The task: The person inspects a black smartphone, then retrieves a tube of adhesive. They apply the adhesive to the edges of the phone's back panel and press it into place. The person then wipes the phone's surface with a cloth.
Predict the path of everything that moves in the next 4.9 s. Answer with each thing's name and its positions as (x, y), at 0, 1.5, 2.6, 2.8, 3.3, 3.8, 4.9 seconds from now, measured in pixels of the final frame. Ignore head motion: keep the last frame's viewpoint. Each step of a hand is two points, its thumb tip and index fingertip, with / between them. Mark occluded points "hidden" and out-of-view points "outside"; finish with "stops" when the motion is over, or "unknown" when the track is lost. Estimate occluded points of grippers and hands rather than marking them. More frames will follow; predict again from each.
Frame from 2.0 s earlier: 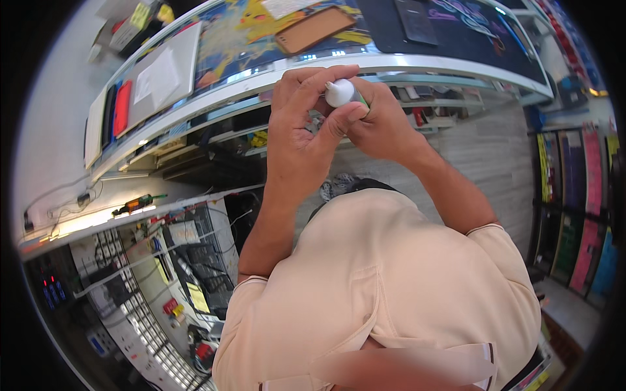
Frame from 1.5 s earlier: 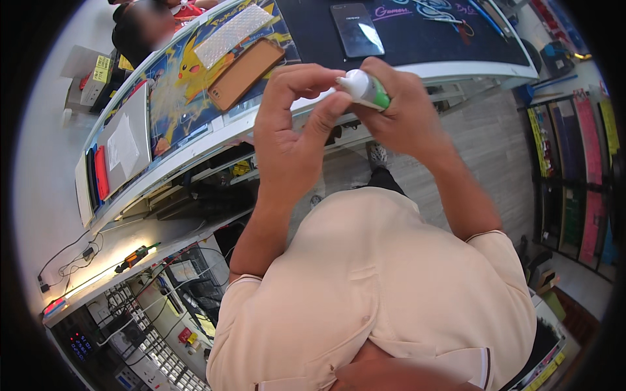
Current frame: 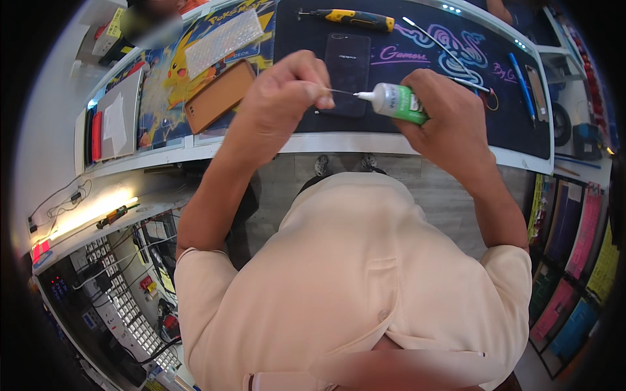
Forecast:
green and white B7000 glue tube: (399, 103) (356, 101) (334, 100) (317, 102) (369, 144) (285, 207) (195, 266)
left hand: (306, 84)/(300, 91) (326, 126)/(314, 99) (306, 118)/(299, 101) (278, 123)/(266, 106) (349, 181)/(335, 170) (284, 213)/(278, 193) (193, 258)/(195, 249)
right hand: (401, 110)/(411, 89) (335, 115)/(342, 99) (314, 115)/(316, 98) (302, 118)/(299, 97) (341, 169)/(339, 159) (310, 218)/(286, 203) (193, 256)/(194, 252)

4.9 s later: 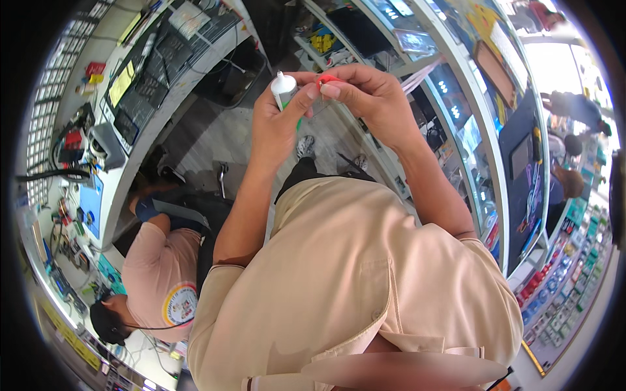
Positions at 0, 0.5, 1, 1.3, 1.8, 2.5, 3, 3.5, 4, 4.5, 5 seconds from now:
green and white B7000 glue tube: (286, 96) (380, 100) (409, 124) (406, 122) (401, 114) (401, 108) (389, 91) (354, 79) (360, 88) (385, 98) (406, 100)
pin tool with key ring and red tag: (328, 80) (440, 113) (499, 151) (504, 148) (501, 142) (497, 134) (469, 108) (470, 122) (411, 110) hidden hidden
left hand: (316, 87)/(316, 81) (418, 104)/(410, 97) (430, 132)/(424, 116) (425, 131)/(422, 112) (416, 123)/(418, 104) (413, 116)/(416, 95) (396, 110)/(396, 91) (380, 96)/(358, 80) (385, 94)/(365, 88) (412, 100)/(394, 99) (443, 118)/(428, 98)
right hand: (329, 87)/(320, 83) (422, 110)/(412, 100) (489, 141)/(478, 133) (493, 138)/(483, 132) unknown

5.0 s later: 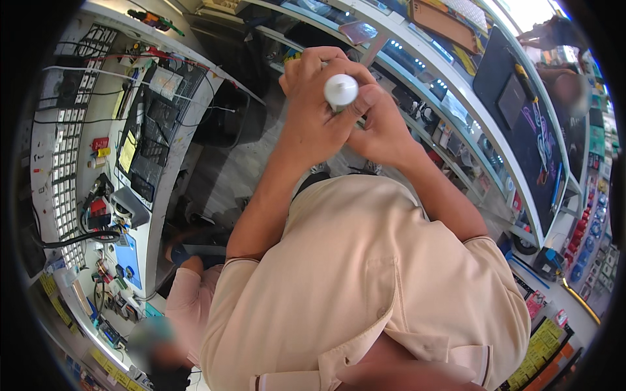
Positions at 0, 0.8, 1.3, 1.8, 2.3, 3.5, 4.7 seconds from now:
green and white B7000 glue tube: (341, 94) (330, 83) (396, 65) (570, 205) (568, 176) (530, 124) (554, 120)
black Oppo smartphone: (512, 102) (512, 102) (512, 102) (512, 102) (509, 101) (514, 93) (545, 97)
left hand: (380, 95)/(361, 82) (353, 90)/(347, 73) (374, 56)/(367, 34) (505, 122)/(507, 85) (494, 120)/(504, 100) (507, 116)/(501, 84) (542, 131)/(539, 70)
right hand: (332, 121)/(328, 78) (335, 97)/(324, 78) (464, 111)/(397, 59) (572, 198)/(572, 185) (567, 170)/(562, 157) (517, 113)/(519, 114) (552, 104)/(545, 99)

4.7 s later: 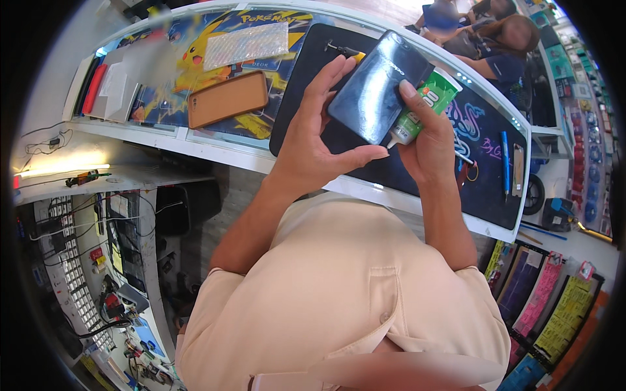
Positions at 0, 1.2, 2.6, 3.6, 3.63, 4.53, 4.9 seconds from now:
green and white B7000 glue tube: (426, 106) hidden hidden hidden hidden hidden (389, 129)
black Oppo smartphone: (379, 88) (324, 95) (328, 91) (311, 80) (312, 78) (315, 81) (323, 95)
left hand: (383, 151)/(342, 59) (292, 40)/(346, 48) (275, 42)/(341, 48) (279, 65)/(334, 49) (281, 66)/(333, 49) (274, 74)/(324, 41) (269, 82)/(339, 57)
right hand: (407, 85)/(400, 82) (379, 143)/(360, 122) (371, 114)/(358, 98) (358, 125)/(348, 102) (357, 125)/(346, 102) (370, 121)/(354, 99) (356, 139)/(383, 49)

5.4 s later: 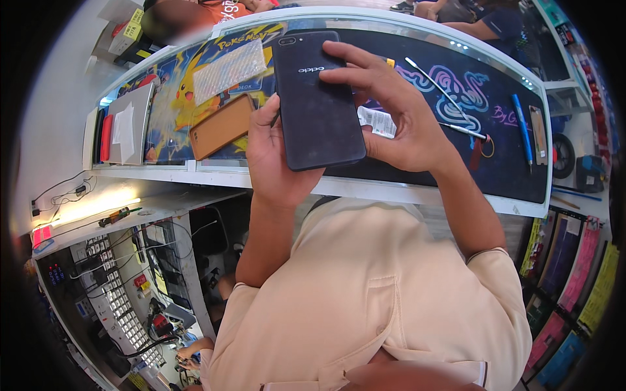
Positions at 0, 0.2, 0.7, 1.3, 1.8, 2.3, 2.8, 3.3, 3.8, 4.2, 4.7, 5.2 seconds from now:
green and white B7000 glue tube: (378, 122) (378, 122) (378, 122) (378, 122) (378, 122) (378, 122) (378, 122) (378, 122) (378, 122) (411, 84) (396, 87) (417, 97)
black Oppo smartphone: (318, 99) (315, 90) (300, 98) (311, 98) (311, 105) (307, 105) (302, 104) (311, 101) (308, 99) (311, 96) (327, 105) (337, 107)
left hand: (264, 95)/(313, 77) (265, 86)/(306, 64) (325, 125)/(250, 86) (332, 124)/(300, 94) (316, 115)/(303, 88) (316, 115)/(297, 92) (319, 112)/(291, 92) (323, 110)/(298, 93) (319, 106)/(295, 90) (330, 105)/(302, 83) (336, 84)/(325, 69) (342, 83)/(327, 69)
right hand: (352, 138)/(329, 75) (353, 118)/(351, 36) (340, 126)/(341, 58) (341, 148)/(339, 105) (376, 131)/(374, 105) (334, 160)/(319, 112) (381, 141)/(380, 100) (356, 149)/(336, 107) (379, 130)/(373, 92) (410, 66)/(402, 55) (450, 10)/(404, 37) (491, 19)/(435, 75)

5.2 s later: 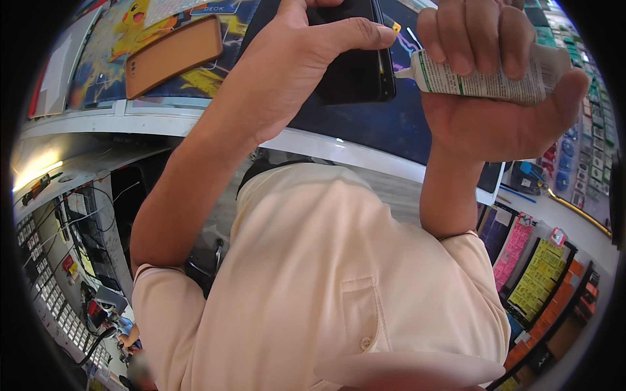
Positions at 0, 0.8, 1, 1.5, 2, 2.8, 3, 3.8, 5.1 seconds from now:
green and white B7000 glue tube: (484, 75) (481, 76) (489, 76) (511, 74) (522, 62) (514, 15) (511, 0) outside outside
black Oppo smartphone: (356, 47) (357, 41) (361, 41) (366, 37) (368, 43) (376, 29) (377, 32) (378, 31) (383, 32)
left hand: (393, 21)/(349, 4) (430, 18)/(351, 0) (424, 28)/(349, 0) (409, 70)/(354, 10) (415, 88)/(352, 16) (429, 74)/(362, 7) (425, 76)/(362, 9) (426, 69)/(369, 14) (427, 68)/(375, 16)
right hand: (566, 60)/(516, 69) (558, 44)/(515, 75) (563, 41)/(521, 74) (554, 27)/(519, 72) unknown

